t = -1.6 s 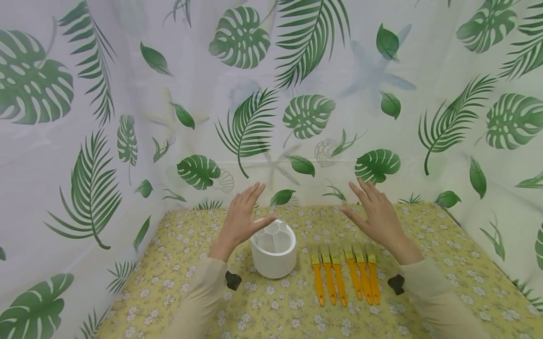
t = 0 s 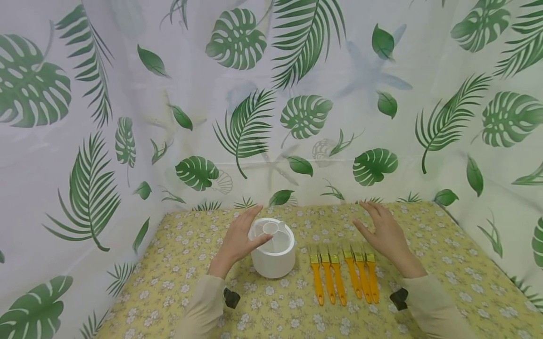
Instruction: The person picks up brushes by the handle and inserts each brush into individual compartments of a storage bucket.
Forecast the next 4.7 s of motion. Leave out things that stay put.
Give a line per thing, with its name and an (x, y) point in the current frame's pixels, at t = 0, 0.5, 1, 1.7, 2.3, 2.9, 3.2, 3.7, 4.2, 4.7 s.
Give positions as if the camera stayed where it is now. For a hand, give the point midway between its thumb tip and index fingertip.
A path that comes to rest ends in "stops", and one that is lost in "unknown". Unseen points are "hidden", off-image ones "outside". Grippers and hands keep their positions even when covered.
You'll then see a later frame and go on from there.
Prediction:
right hand: (358, 210) (360, 213) (362, 219) (365, 228) (366, 234) (370, 242) (371, 245) (371, 249) (370, 251) (372, 258)

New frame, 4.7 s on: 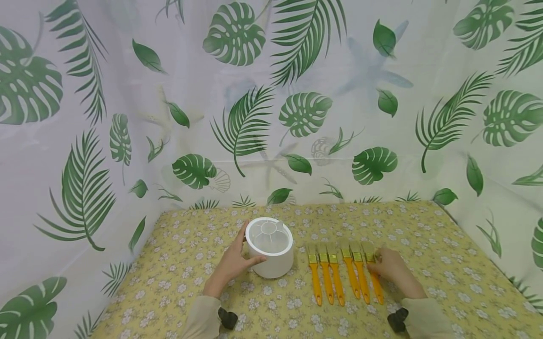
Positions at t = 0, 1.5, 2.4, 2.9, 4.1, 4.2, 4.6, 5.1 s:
orange-handled paintbrush: (374, 273) (377, 267) (376, 253) (377, 247) (366, 235) (365, 234) (360, 232) (354, 228)
right hand: (371, 257) (373, 245) (374, 235) (376, 232) (368, 224) (367, 223) (362, 220) (358, 217)

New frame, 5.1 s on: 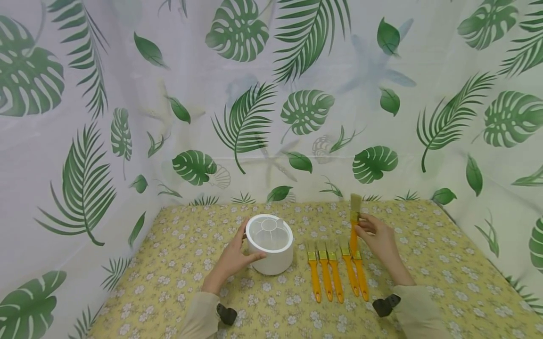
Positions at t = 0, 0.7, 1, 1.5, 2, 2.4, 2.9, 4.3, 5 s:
orange-handled paintbrush: (354, 226) (345, 222) (343, 220) (337, 218) (333, 216) (329, 216) (323, 214) (306, 211) (302, 208)
right hand: (358, 216) (349, 213) (347, 212) (342, 211) (338, 210) (334, 210) (329, 209) (314, 205) (311, 204)

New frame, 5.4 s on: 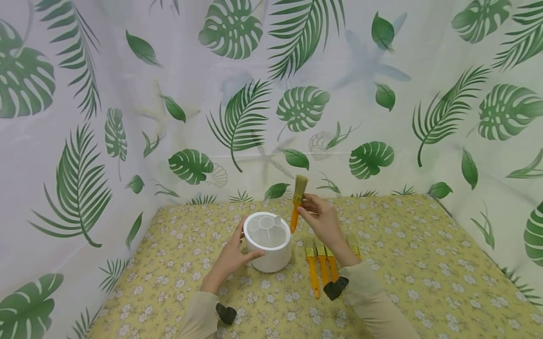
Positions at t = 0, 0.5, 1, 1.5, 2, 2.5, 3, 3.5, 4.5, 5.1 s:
orange-handled paintbrush: (297, 204) (293, 204) (290, 207) (288, 210) (286, 212) (282, 221) stops
right hand: (305, 199) (301, 200) (298, 202) (297, 204) (294, 205) (295, 204) (299, 204) (303, 205) (315, 209) (322, 211)

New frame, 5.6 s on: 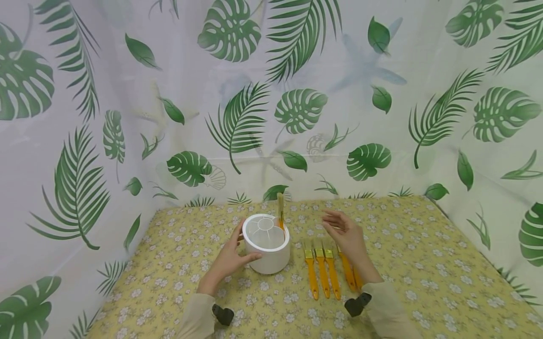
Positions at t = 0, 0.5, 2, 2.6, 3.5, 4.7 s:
right hand: (327, 213) (336, 215) (352, 220) (357, 227) (356, 246) (355, 249)

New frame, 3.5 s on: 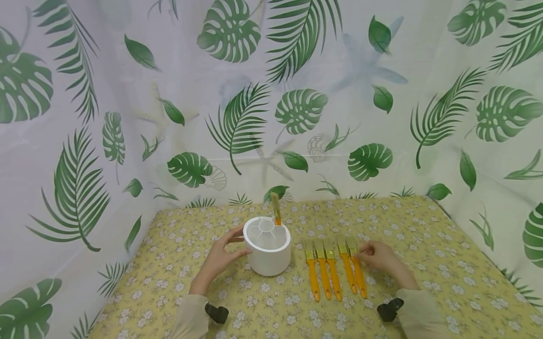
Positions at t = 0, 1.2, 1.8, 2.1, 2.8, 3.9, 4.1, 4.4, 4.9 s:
orange-handled paintbrush: (358, 268) (359, 269) (362, 268) (363, 269) (365, 265) (363, 253) (362, 250) (362, 245) (361, 241)
right hand: (358, 247) (356, 250) (359, 251) (360, 251) (363, 248) (361, 235) (361, 233) (361, 230) (361, 228)

